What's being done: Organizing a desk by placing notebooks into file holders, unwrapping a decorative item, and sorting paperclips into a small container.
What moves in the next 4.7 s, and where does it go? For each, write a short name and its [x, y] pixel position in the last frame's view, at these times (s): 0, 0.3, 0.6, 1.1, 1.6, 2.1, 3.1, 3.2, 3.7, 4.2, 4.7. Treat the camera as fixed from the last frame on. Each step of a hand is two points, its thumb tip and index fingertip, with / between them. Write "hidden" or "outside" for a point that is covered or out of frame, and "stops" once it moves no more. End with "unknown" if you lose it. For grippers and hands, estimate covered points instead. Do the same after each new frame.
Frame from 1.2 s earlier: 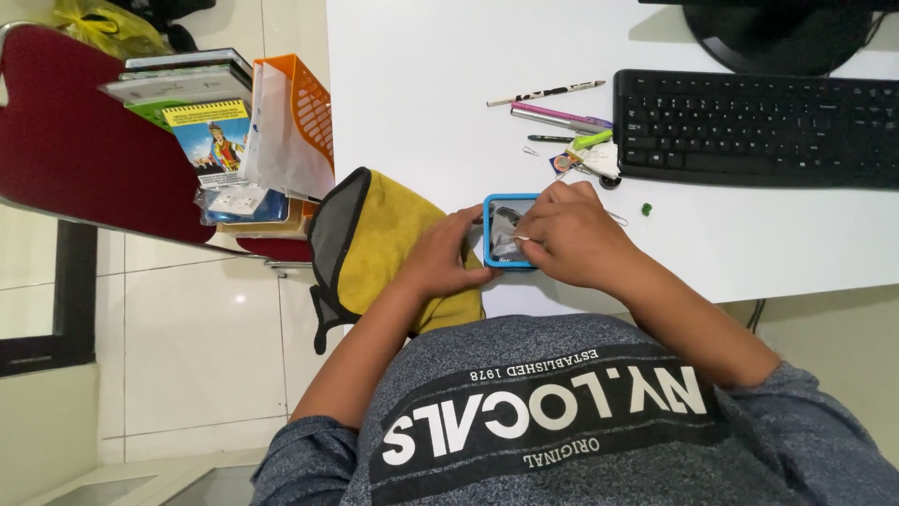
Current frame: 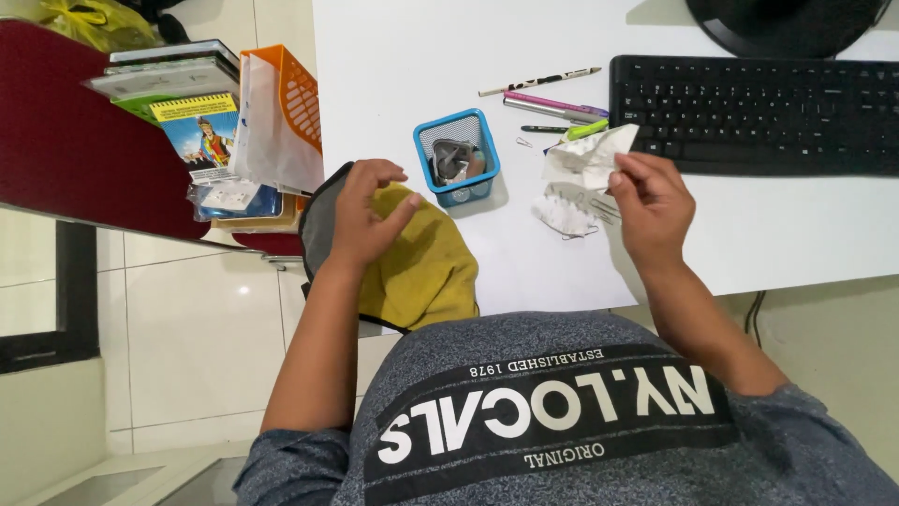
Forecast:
crumpled white paper receipt: [587, 157] [534, 220] [512, 249] [519, 272] [535, 237] [513, 224] [525, 262] [525, 259] [528, 241] [537, 227] [516, 227]
white patterned paper piece: [565, 212] [565, 212] [565, 212] [565, 212] [575, 201] [551, 210] [527, 224] [527, 221] [519, 196] [511, 201] [521, 222]
left hand: [420, 194]/[406, 180] [512, 273]/[491, 196] [488, 241]/[486, 266] [504, 257]/[510, 230] [502, 239]/[524, 221] [531, 248]/[532, 222] [503, 225]/[503, 248] [499, 220]/[503, 242] [499, 228]/[505, 203] [492, 221]/[502, 209] [513, 239]/[510, 232]
right hand: [616, 174]/[620, 158] [551, 218]/[560, 205] [537, 237]/[556, 209] [529, 249]/[523, 244] [581, 207]/[579, 185] [528, 235]/[533, 241] [549, 228]/[539, 232] [550, 229]/[541, 233] [538, 242]/[531, 214] [551, 210]/[541, 197] [517, 230]/[519, 186]

